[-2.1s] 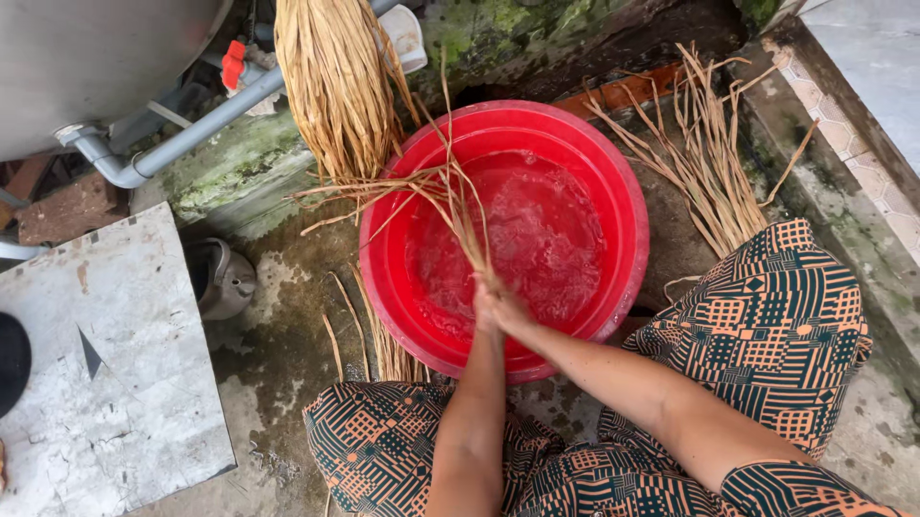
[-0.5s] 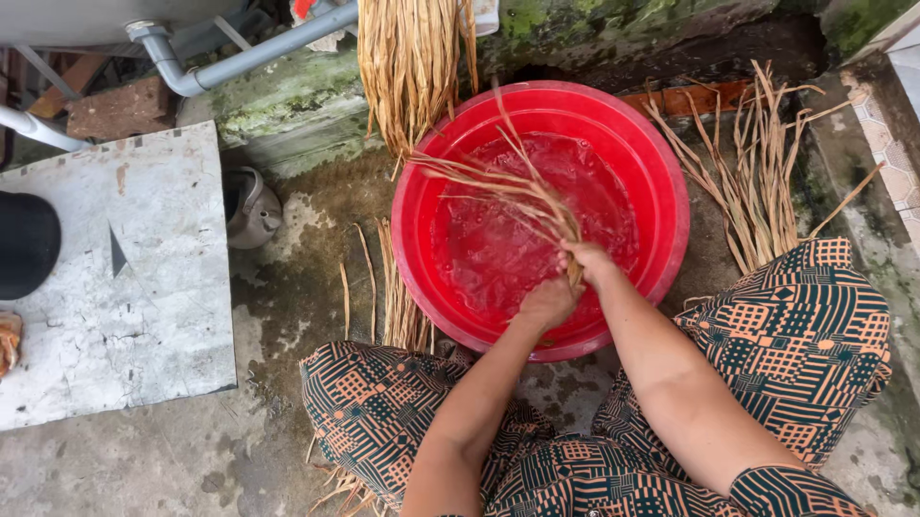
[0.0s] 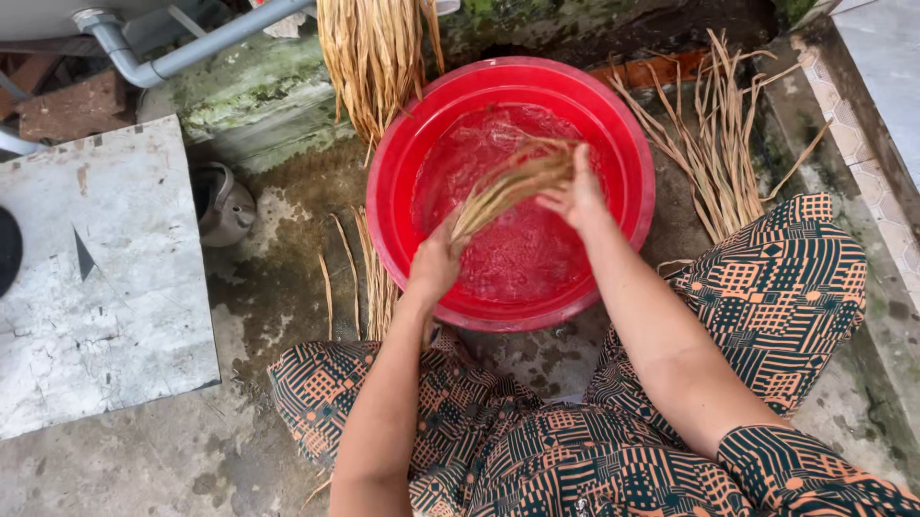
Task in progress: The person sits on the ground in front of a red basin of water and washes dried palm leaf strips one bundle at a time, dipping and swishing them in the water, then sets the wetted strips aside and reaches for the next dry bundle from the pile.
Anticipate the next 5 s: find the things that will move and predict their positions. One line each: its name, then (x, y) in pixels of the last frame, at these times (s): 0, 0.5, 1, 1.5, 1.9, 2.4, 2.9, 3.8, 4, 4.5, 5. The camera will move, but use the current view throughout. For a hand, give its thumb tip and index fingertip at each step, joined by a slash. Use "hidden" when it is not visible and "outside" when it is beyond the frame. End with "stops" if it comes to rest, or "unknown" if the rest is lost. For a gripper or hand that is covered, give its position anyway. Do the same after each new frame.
bundle of dried palm leaf strips: (496, 198) (558, 227) (492, 174) (559, 217) (540, 174) (532, 192) (554, 230) (557, 222) (493, 177) (534, 228) (511, 199)
left hand: (467, 232)/(459, 204) (547, 278)/(532, 276) (455, 230)/(449, 214) (538, 269)/(522, 258) (508, 244)/(492, 212) (519, 225)/(518, 223) (523, 269)/(523, 267) (521, 268)/(528, 264) (466, 227)/(477, 228) (538, 262)/(536, 267) (489, 251)/(494, 257)
right hand: (585, 137)/(553, 155) (555, 163)/(555, 173) (581, 114)/(534, 137) (594, 119)/(575, 130) (564, 106)/(560, 99) (536, 158)/(529, 161) (638, 137)/(609, 136) (611, 128)/(604, 132) (625, 132)/(584, 142) (526, 180)/(521, 181) (644, 129)/(596, 136)

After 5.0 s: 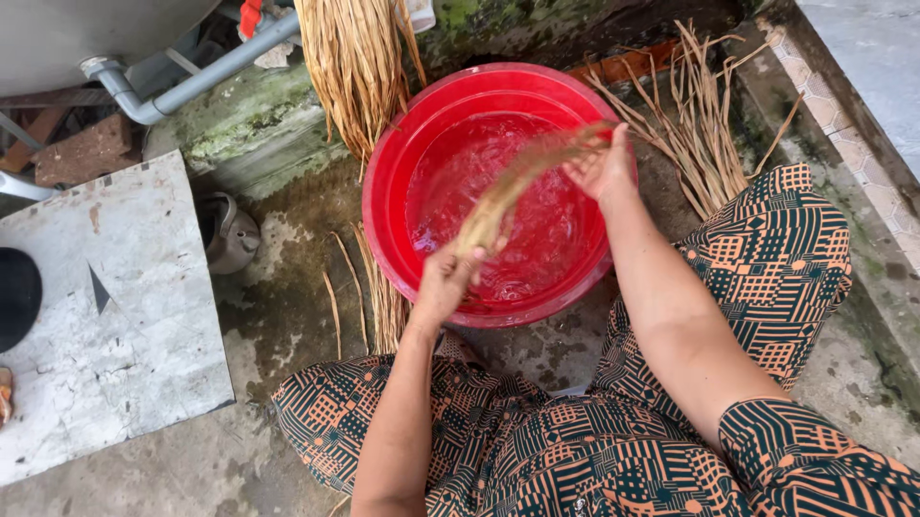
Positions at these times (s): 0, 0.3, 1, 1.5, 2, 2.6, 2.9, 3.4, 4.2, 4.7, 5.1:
bundle of dried palm leaf strips: (500, 198) (463, 202) (515, 223) (434, 204) (508, 219) (447, 193) (508, 231) (495, 214) (471, 176) (476, 195) (462, 197)
left hand: (482, 249)/(488, 255) (484, 226)/(481, 215) (517, 253)/(513, 254) (443, 211)/(446, 213) (514, 236)/(516, 242) (447, 215)/(448, 203) (523, 251)/(518, 239) (460, 239)/(466, 228) (439, 182)/(411, 180) (508, 231)/(504, 235) (473, 220)/(499, 218)
right hand: (622, 119)/(577, 131) (483, 199)/(476, 208) (562, 172)/(552, 175) (516, 169)/(536, 137) (513, 192)/(503, 202) (557, 149)/(537, 162) (499, 193)/(500, 197) (589, 156)/(575, 166) (472, 225)/(474, 217) (508, 247)/(521, 249) (476, 250)/(476, 261)

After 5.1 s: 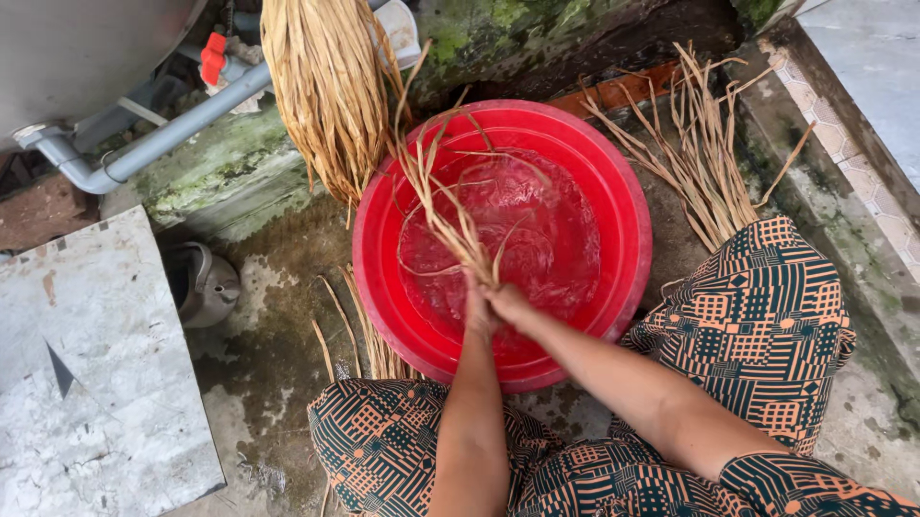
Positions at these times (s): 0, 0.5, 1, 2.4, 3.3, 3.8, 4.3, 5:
bundle of dried palm leaf strips: (457, 233) (457, 229) (453, 241) (488, 227) (526, 205) (466, 230) (472, 235) (473, 226)
left hand: (471, 259)/(497, 252) (459, 255)/(492, 233) (459, 250)/(485, 258) (502, 252)/(524, 242) (552, 277)/(544, 261) (464, 242)/(485, 223) (474, 248)/(492, 225) (473, 240)/(482, 238)
right hand: (476, 289)/(475, 298) (460, 277)/(460, 275) (465, 271)/(465, 290) (508, 243)/(508, 235) (505, 217)/(504, 225) (474, 251)/(475, 222) (482, 251)/(475, 225) (489, 229)/(473, 240)

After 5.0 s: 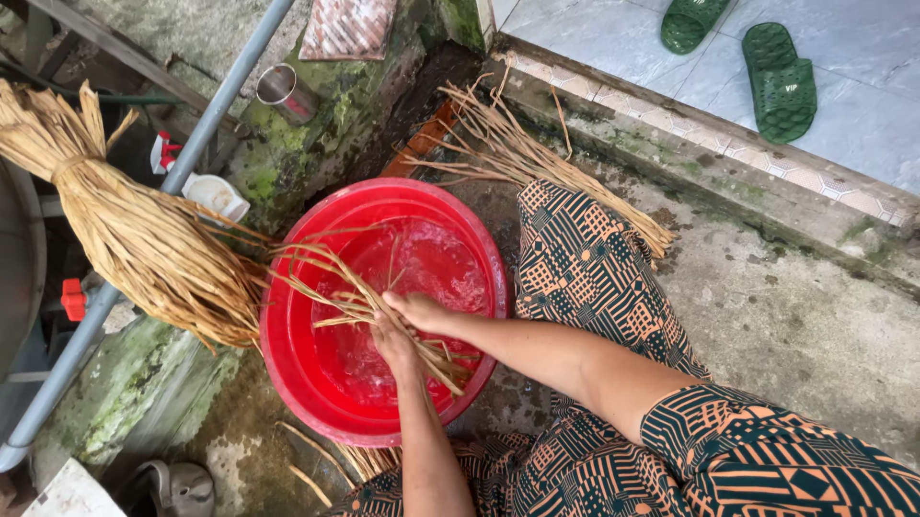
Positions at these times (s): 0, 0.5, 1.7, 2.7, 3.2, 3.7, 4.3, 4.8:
bundle of dried palm leaf strips: (371, 302) (415, 270) (431, 280) (355, 293) (388, 332) (401, 319) (384, 301) (378, 293)
left hand: (378, 313)/(389, 306) (423, 304)/(422, 302) (442, 310)/(462, 324) (363, 312)/(399, 304) (417, 329)/(407, 334) (454, 327)/(442, 338) (427, 323)/(445, 325) (425, 321)/(441, 322)
right hand: (379, 296)/(378, 312) (387, 261)/(389, 276) (382, 224)/(381, 233) (371, 199)/(329, 234) (397, 291)/(407, 281) (408, 311)/(413, 312) (423, 323)/(425, 323) (418, 320)/(418, 321)

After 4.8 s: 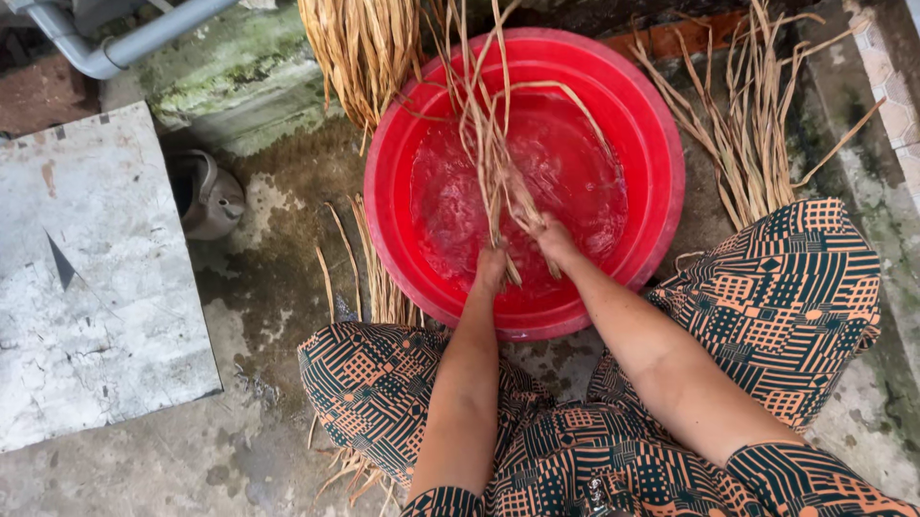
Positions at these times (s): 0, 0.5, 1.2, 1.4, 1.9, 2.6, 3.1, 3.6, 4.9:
bundle of dried palm leaf strips: (496, 165) (510, 150) (507, 170) (490, 186) (618, 162) (764, 228) (772, 213) hidden hidden
left hand: (515, 224)/(525, 234) (526, 237)/(525, 226) (524, 222)/(522, 233) (532, 222)/(539, 228) (467, 137)/(475, 139) (548, 114)/(544, 87) (296, 216)/(292, 208) (347, 309)/(344, 316) (347, 300)/(353, 287)
right hand: (515, 221)/(509, 220) (561, 183)/(569, 193) (528, 289)/(530, 295) (519, 279)/(521, 287) (708, 180)/(701, 179) (768, 275)/(762, 291) (777, 210)/(769, 202) (698, 105)/(681, 78) (658, 147)/(648, 116)

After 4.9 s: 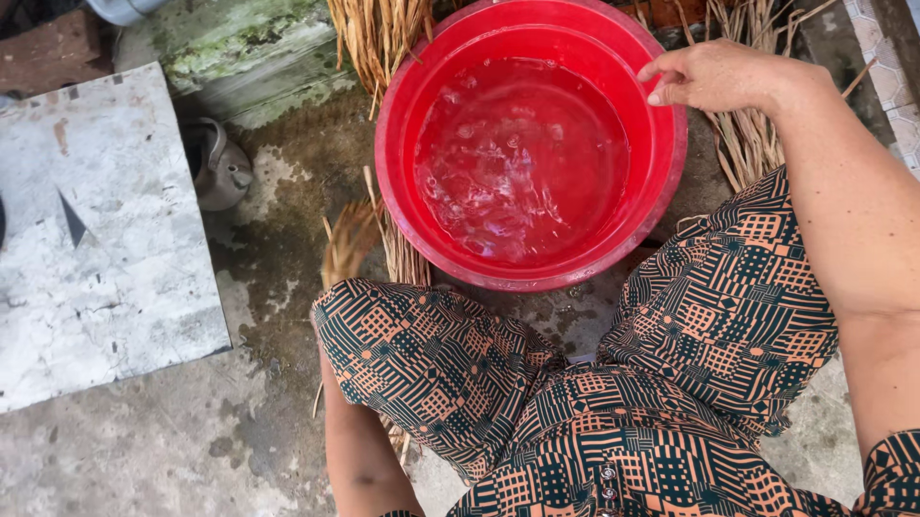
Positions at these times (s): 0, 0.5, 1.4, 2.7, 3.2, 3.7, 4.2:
bundle of dried palm leaf strips: (342, 258) (265, 236) (500, 68) (469, 147) (466, 145) (467, 143) (481, 153)
left hand: (353, 261)/(358, 250) (290, 253)/(278, 249) unknown
right hand: (652, 101)/(642, 74) (645, 87)/(635, 57) (490, 132)/(497, 109) (492, 183)/(486, 182) (484, 190)/(483, 183) (489, 187)/(491, 174) (524, 167)/(531, 168)

